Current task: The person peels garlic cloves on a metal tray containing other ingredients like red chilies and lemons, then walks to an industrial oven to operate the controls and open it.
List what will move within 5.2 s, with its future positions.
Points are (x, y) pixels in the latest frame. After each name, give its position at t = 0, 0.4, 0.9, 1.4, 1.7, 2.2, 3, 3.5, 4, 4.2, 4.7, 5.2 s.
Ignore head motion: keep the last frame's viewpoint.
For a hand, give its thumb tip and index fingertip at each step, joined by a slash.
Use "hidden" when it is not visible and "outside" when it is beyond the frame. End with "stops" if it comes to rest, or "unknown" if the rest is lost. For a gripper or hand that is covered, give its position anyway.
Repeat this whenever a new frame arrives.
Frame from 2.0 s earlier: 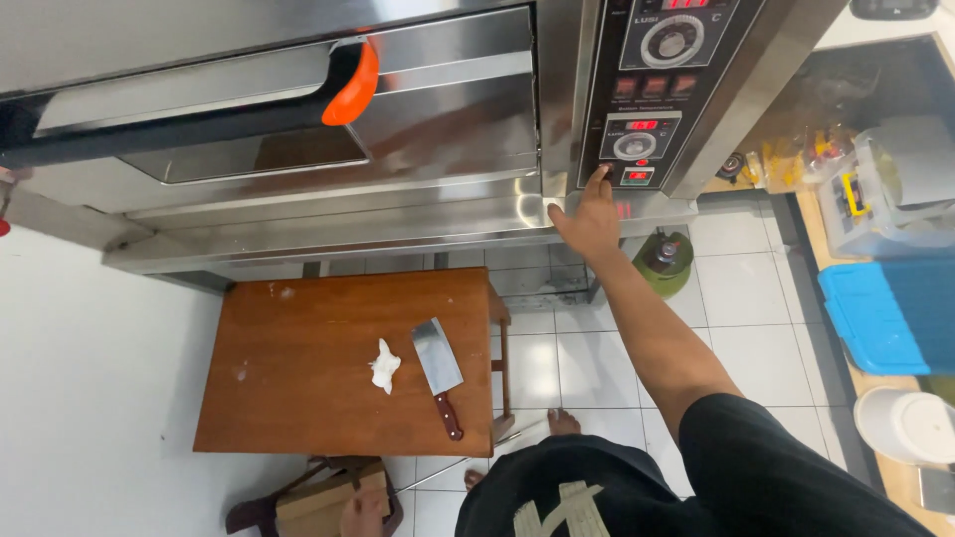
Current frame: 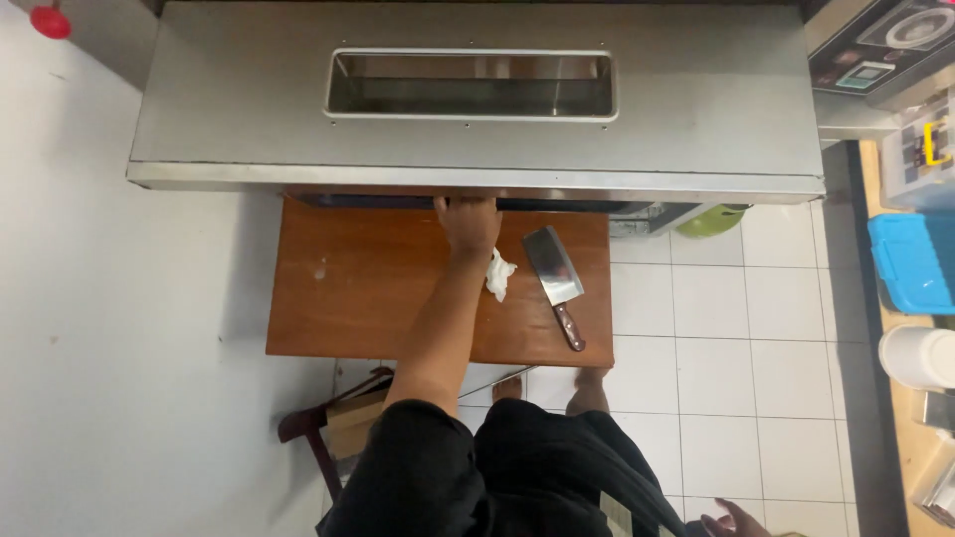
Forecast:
cleaver with wooden handle: (557, 280) (557, 280) (557, 280) (557, 280) (557, 280) (551, 276) outside outside outside outside hidden hidden
crumpled white tissue: (500, 274) (500, 272) (476, 282) stops
left hand: (489, 200)/(497, 200) (504, 289)/(497, 253) (485, 291)/(470, 280) (460, 192)/(454, 209) (464, 202)/(457, 215) (452, 296)/(464, 292) (499, 341)/(425, 327) stops
right hand: (698, 517)/(715, 498) (683, 507)/(701, 490) (657, 510)/(671, 486) (671, 512)/(685, 497) (676, 505)/(676, 500) (540, 329)/(563, 310) (708, 10)/(709, 11) outside outside outside outside outside

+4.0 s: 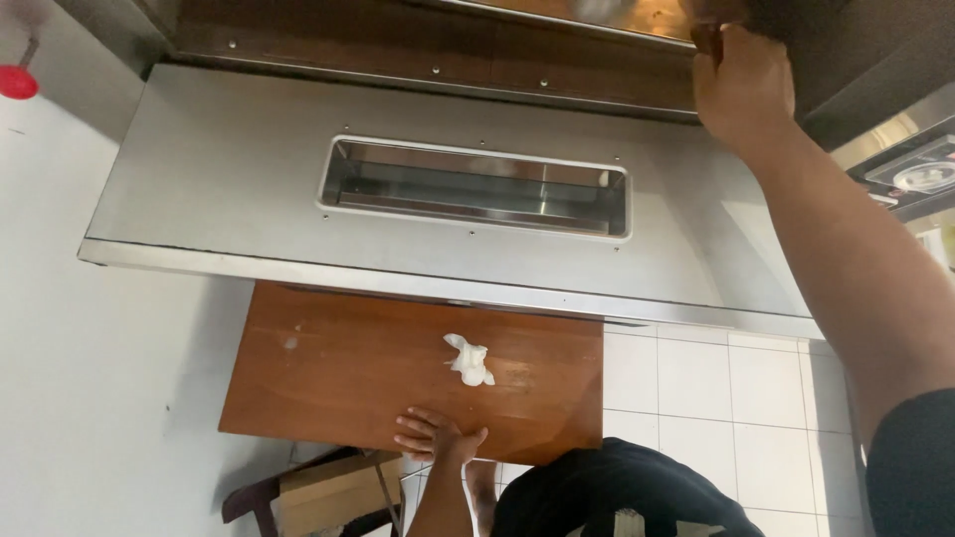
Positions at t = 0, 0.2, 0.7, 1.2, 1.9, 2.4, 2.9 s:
stainless steel oven door with window: (470, 197) (470, 197) (470, 197) (470, 197) (470, 197) (470, 197) (490, 188)
cleaver with wooden handle: (707, 15) (718, 6) hidden hidden (764, 38) (685, 462) (559, 413)
left hand: (485, 432)/(407, 413) (485, 433)/(407, 412) (485, 433)/(407, 413) (485, 433)/(407, 412) (489, 431)/(409, 411) (424, 335)/(417, 302) (426, 289)/(442, 258)
right hand: (708, 55)/(719, 69) (719, 26)/(726, 23) (714, 14)/(709, 14) (729, 36)/(723, 61) (773, 106)/(784, 125) (733, 517)/(723, 483) (551, 451)/(565, 419)

